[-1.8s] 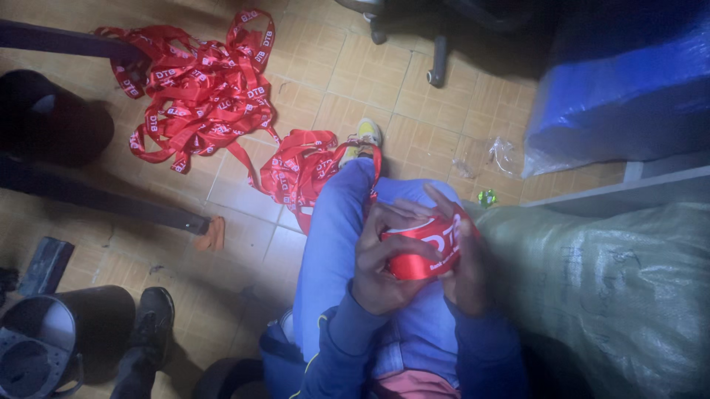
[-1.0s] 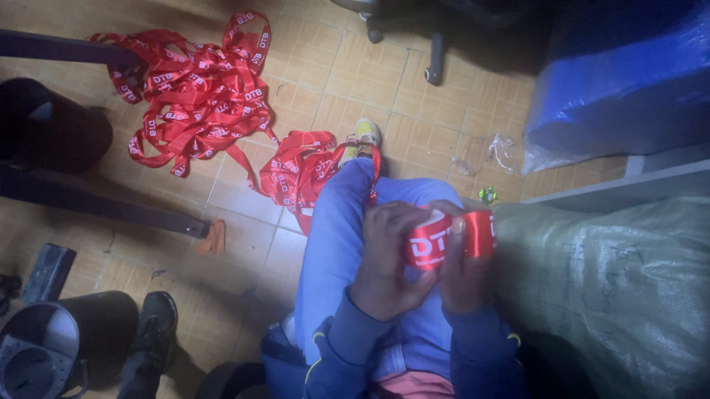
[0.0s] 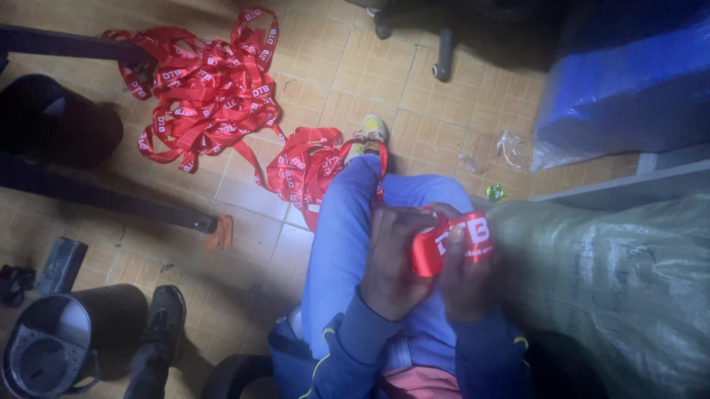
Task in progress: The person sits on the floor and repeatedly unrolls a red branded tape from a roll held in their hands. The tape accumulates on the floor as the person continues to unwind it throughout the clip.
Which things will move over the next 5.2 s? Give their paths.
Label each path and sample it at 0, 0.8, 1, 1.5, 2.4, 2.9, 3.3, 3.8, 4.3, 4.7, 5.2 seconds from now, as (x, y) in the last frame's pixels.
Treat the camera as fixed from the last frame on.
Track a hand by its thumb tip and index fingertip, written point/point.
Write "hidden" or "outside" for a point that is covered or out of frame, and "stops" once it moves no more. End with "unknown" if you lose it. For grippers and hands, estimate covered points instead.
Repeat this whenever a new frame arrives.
left hand: (449, 245)/(437, 223) (445, 246)/(433, 210) (450, 243)/(423, 218) (449, 247)/(437, 217) (447, 253)/(406, 205) (446, 280)/(426, 210) (432, 274)/(394, 203) (441, 259)/(417, 218) (436, 253)/(414, 208) (438, 272)/(417, 216) (430, 252)/(406, 216)
right hand: (453, 237)/(444, 224) (449, 235)/(450, 227) (464, 232)/(456, 225) (461, 234)/(466, 220) (461, 236)/(443, 200) (444, 219)/(439, 201) (466, 232)/(457, 226) (441, 232)/(427, 214) (453, 217)/(433, 206) (444, 213)/(429, 237) (439, 231)/(418, 217)

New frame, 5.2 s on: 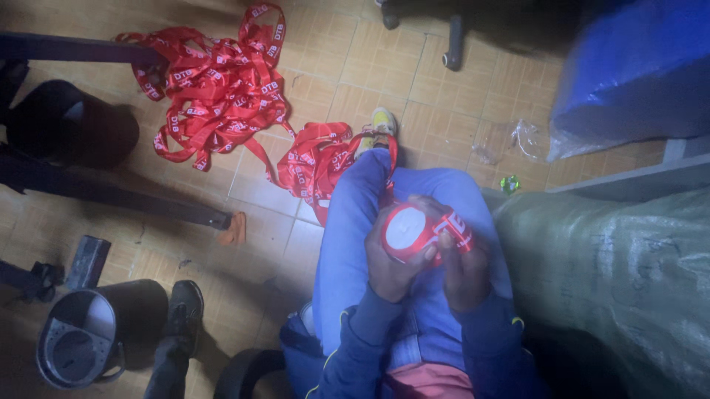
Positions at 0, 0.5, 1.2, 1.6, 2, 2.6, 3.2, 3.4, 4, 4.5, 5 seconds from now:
left hand: (435, 248)/(411, 211) (438, 260)/(425, 222) (439, 253)/(421, 222) (430, 244)/(415, 205) (445, 267)/(431, 223) (443, 264)/(422, 220) (437, 258)/(421, 220) (445, 280)/(437, 217) (434, 245)/(400, 208) (446, 262)/(421, 220) (460, 254)/(420, 218)
right hand: (442, 227)/(421, 213) (449, 227)/(425, 207) (446, 227)/(425, 219) (460, 225)/(445, 220) (451, 216)/(439, 225) (457, 234)/(456, 227) (443, 219)/(422, 213) (454, 222)/(438, 235) (448, 245)/(438, 230) (450, 228)/(417, 217) (462, 227)/(431, 217)

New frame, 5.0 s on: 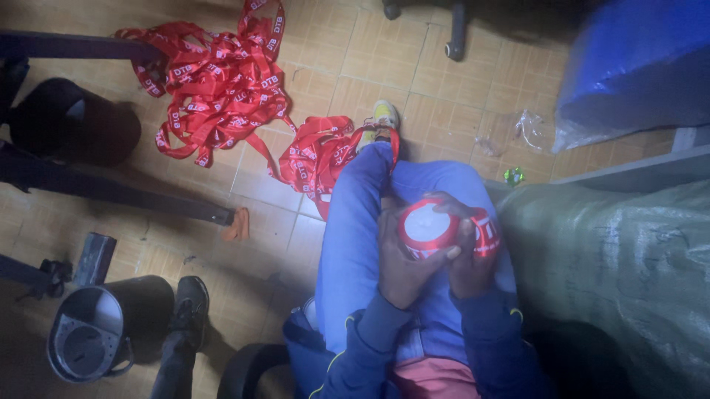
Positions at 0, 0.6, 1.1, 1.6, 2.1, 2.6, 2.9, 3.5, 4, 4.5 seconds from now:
left hand: (461, 248)/(419, 211) (424, 249)/(420, 210) (438, 257)/(429, 211) (433, 253)/(417, 218) (442, 264)/(422, 220) (434, 259)/(426, 213) (435, 250)/(415, 215) (440, 241)/(415, 205) (436, 247)/(411, 208) (450, 255)/(412, 217)
right hand: (462, 220)/(431, 211) (460, 218)/(452, 225) (446, 210)/(439, 229) (432, 217)/(425, 213) (460, 219)/(455, 219) (464, 218)/(449, 231) (428, 216)/(422, 213) (444, 227)/(444, 224) (429, 213)/(418, 205) (470, 211)/(459, 208)

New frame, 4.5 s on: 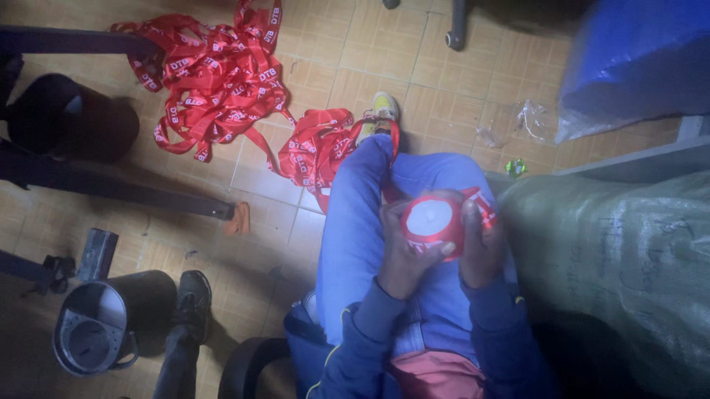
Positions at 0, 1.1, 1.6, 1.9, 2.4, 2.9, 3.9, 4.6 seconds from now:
left hand: (450, 249)/(411, 211) (446, 236)/(394, 189) (433, 242)/(377, 185) (434, 249)/(390, 186) (443, 240)/(411, 207) (432, 243)/(410, 200) (431, 262)/(419, 210) (427, 259)/(403, 195)
right hand: (471, 204)/(460, 201) (455, 214)/(455, 216) (429, 216)/(416, 206) (429, 197)/(411, 200) (428, 208)/(426, 198) (448, 203)/(438, 207) (439, 209)/(423, 211) (457, 208)/(440, 201)

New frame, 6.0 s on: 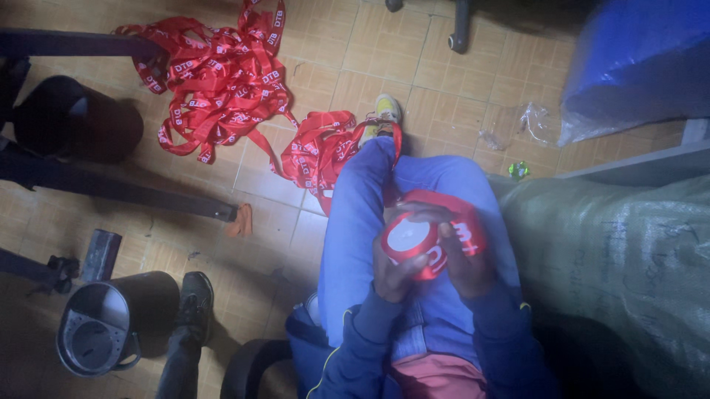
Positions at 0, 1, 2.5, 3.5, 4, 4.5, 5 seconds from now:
left hand: (427, 256)/(421, 216) (440, 246)/(412, 209) (437, 250)/(419, 214) (432, 242)/(415, 195) (437, 241)/(409, 216) (427, 244)/(423, 214) (441, 243)/(418, 216)
right hand: (430, 225)/(414, 218) (454, 211)/(447, 203) (450, 221)/(450, 214) (457, 225)/(447, 218) (449, 237)/(443, 213) (438, 214)/(412, 211) (446, 226)/(421, 215)

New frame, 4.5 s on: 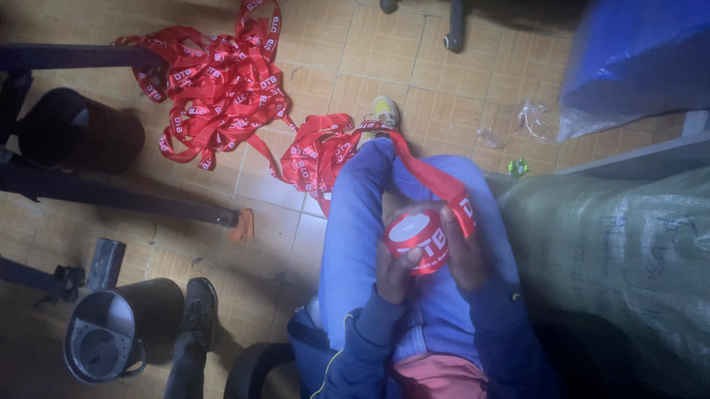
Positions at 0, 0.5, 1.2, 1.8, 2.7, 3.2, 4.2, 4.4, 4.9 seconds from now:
left hand: (421, 243)/(418, 213) (436, 242)/(413, 215) (407, 237)/(412, 213) (407, 263)/(411, 212) (439, 235)/(419, 200) (425, 236)/(412, 197) (433, 256)/(416, 215) (428, 242)/(405, 200) (436, 249)/(413, 202)
right hand: (432, 213)/(407, 211) (439, 224)/(415, 214) (451, 229)/(457, 208) (439, 218)/(412, 209) (435, 220)/(427, 203) (455, 218)/(448, 207) (439, 215)/(413, 189) (460, 215)/(450, 215) (442, 221)/(442, 209)

